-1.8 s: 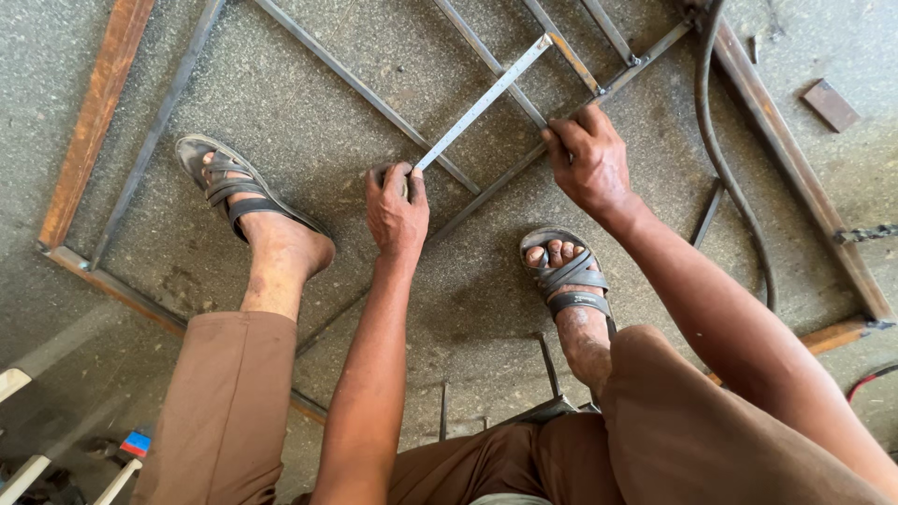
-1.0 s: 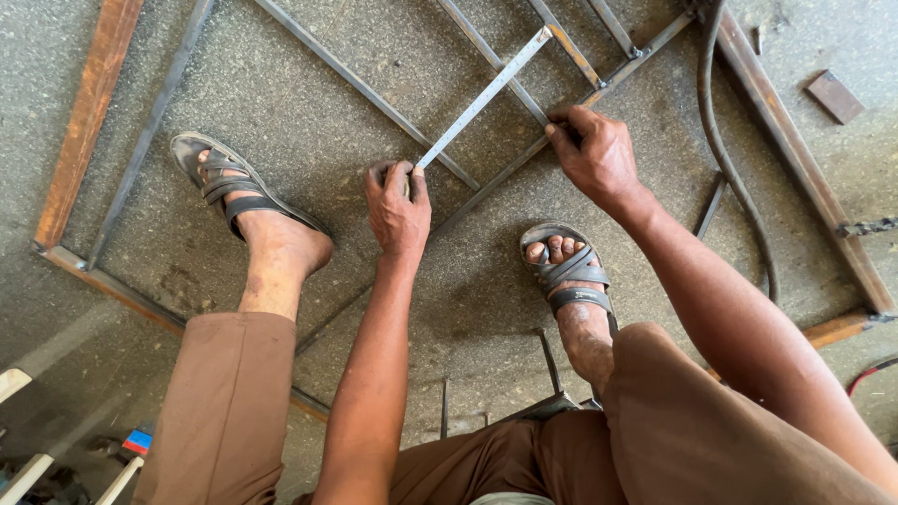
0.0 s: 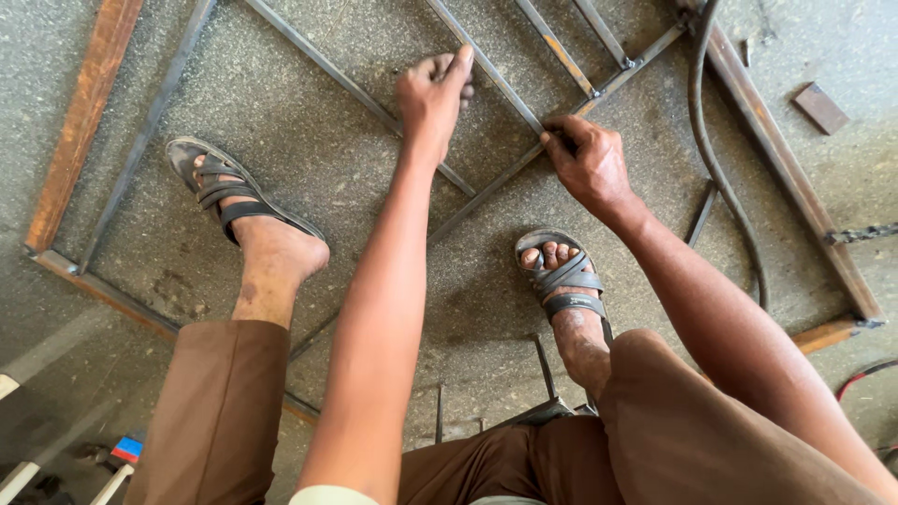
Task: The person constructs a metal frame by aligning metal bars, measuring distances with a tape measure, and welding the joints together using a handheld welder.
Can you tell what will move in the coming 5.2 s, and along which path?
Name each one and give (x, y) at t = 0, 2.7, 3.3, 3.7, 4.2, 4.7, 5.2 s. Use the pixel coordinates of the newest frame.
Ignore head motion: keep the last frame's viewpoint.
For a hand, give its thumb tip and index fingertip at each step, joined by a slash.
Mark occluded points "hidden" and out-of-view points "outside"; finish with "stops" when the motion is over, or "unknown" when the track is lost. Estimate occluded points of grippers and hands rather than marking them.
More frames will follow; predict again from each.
welding electrode holder with cable: hidden hidden (645, 252) (624, 250) stops
thin grey steel bar: (448, 18) (417, 23) (415, 13) (418, 12) (421, 4) stops
left hand: (467, 52)/(464, 73) (454, 61)/(446, 65) (455, 55)/(448, 61) (455, 49)/(449, 57) stops
right hand: (545, 136)/(546, 125) (878, 55)/outside (606, 282)/(676, 213) (577, 280)/(643, 210) (576, 278)/(641, 207) (580, 277)/(646, 207) (582, 273)/(654, 204)

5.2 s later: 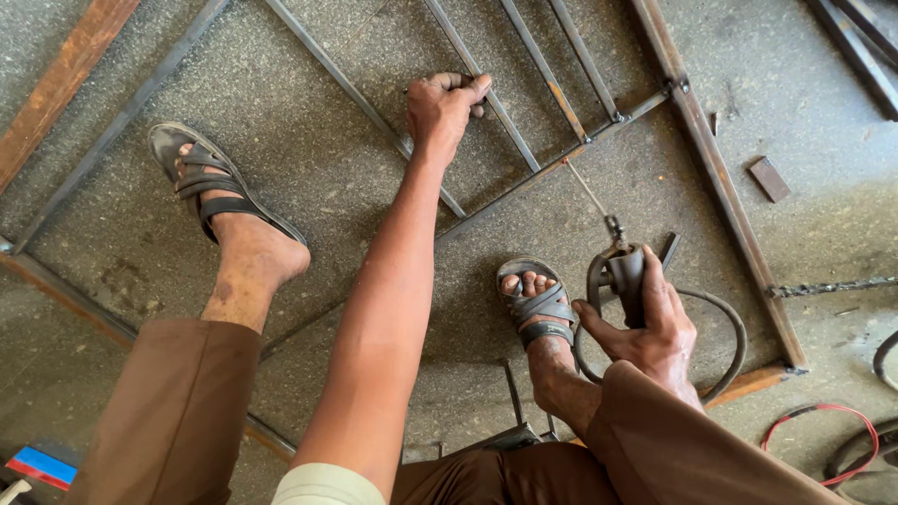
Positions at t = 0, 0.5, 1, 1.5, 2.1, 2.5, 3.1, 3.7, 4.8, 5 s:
welding electrode holder with cable: (627, 281) (641, 278) (639, 274) (638, 268) (642, 270) (643, 271) (676, 280) (853, 383) (890, 369) (885, 362)
right hand: (582, 304)/(655, 245) (593, 296)/(654, 246) (586, 293)/(661, 239) (586, 290)/(663, 235) (588, 289)/(668, 237) (588, 287)/(671, 237) (620, 286)/(709, 251) (796, 356)/(892, 386) (831, 342)/outside (829, 340)/outside

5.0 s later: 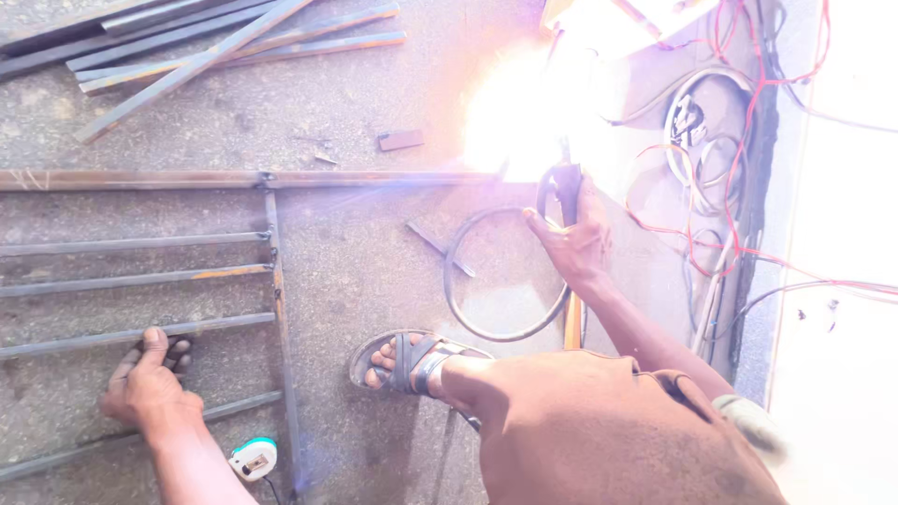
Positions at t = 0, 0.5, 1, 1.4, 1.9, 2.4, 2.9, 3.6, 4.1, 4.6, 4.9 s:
welding electrode holder with cable: (565, 192) (566, 207) (568, 215) (425, 311) (358, 341) (358, 346) (361, 347) (342, 363) (355, 349) (361, 350) (362, 352)
thin grey steel bar: (77, 342) (71, 325) (65, 340) (100, 297) (129, 307) (135, 311) (136, 319) (132, 333) stops
left hand: (155, 327)/(154, 335) (156, 317)/(153, 323) (156, 330)/(147, 336) (172, 293)/(178, 297) (164, 302)/(165, 308) (172, 306)/(173, 313) (174, 314)/(175, 320) (168, 326)/(172, 329) (167, 322)/(173, 329) (171, 321)/(174, 327) (174, 320)/(176, 326)
right hand: (528, 215)/(588, 166) (530, 228)/(574, 186) (524, 235)/(580, 191) (413, 359)/(425, 272) (373, 392)/(339, 316) (374, 394)/(337, 320) (380, 395)/(341, 322) (362, 410)/(320, 338) (375, 399)/(331, 325) (378, 397)/(340, 326) (380, 401)/(342, 327)

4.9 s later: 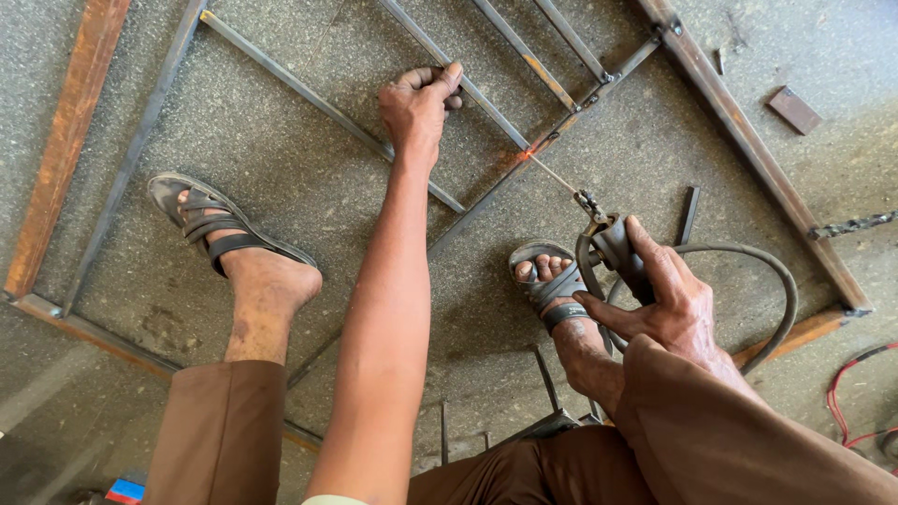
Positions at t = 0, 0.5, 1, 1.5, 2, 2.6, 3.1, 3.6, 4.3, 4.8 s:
tape measure: hidden hidden hidden hidden hidden hidden hidden hidden (500, 249) (551, 230)
welding electrode holder with cable: (619, 252) (615, 250) (617, 249) (636, 249) (642, 247) (831, 150) (848, 102) (855, 83) (839, 224) (839, 224)
thin grey steel bar: (431, 46) (427, 48) (432, 47) (442, 48) (448, 46) (441, 41) (424, 15) (424, 35) stops
left hand: (458, 68)/(452, 75) (454, 67)/(452, 76) (460, 66)/(456, 75) (467, 68)/(462, 78) (471, 70)/(464, 78) (474, 74)/(467, 80) (466, 70)/(459, 75) (425, 158)/(380, 144) (483, 264)/(480, 264) (364, 260)/(393, 262)
right hand: (584, 298)/(632, 219) (579, 298)/(628, 219) (582, 295)/(632, 217) (590, 294)/(651, 216) (596, 293)/(657, 216) (884, 151)/(840, 134) outside/(867, 111) (879, 103)/(892, 110) (478, 294)/(486, 257) (561, 248)/(541, 226)

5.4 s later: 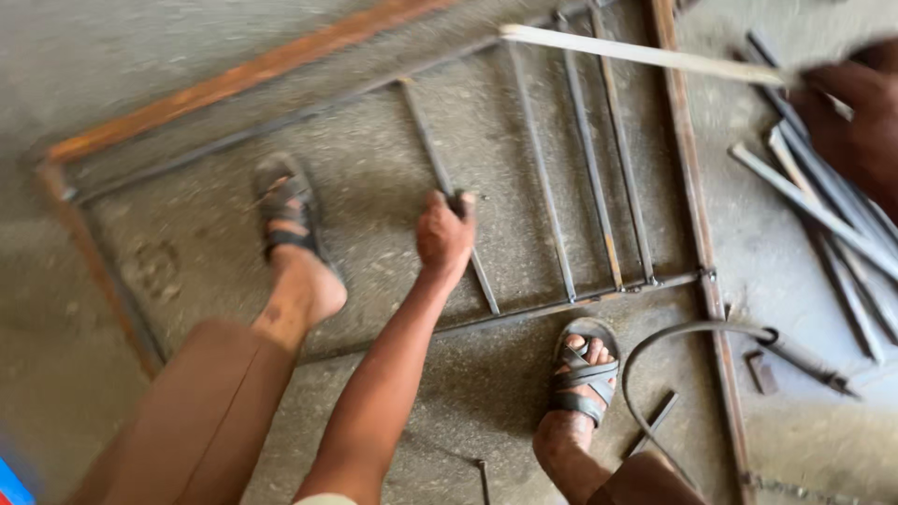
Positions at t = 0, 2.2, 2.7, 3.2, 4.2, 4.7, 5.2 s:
tape measure: (811, 81) hidden (669, 20) hidden hidden hidden hidden
thin steel bar with yellowish tip: (450, 196) (511, 197) (512, 196) stops
left hand: (465, 197)/(447, 207) (533, 197)/(523, 206) (534, 193)/(525, 204) (535, 196)/(526, 207) (530, 182)/(515, 174) stops

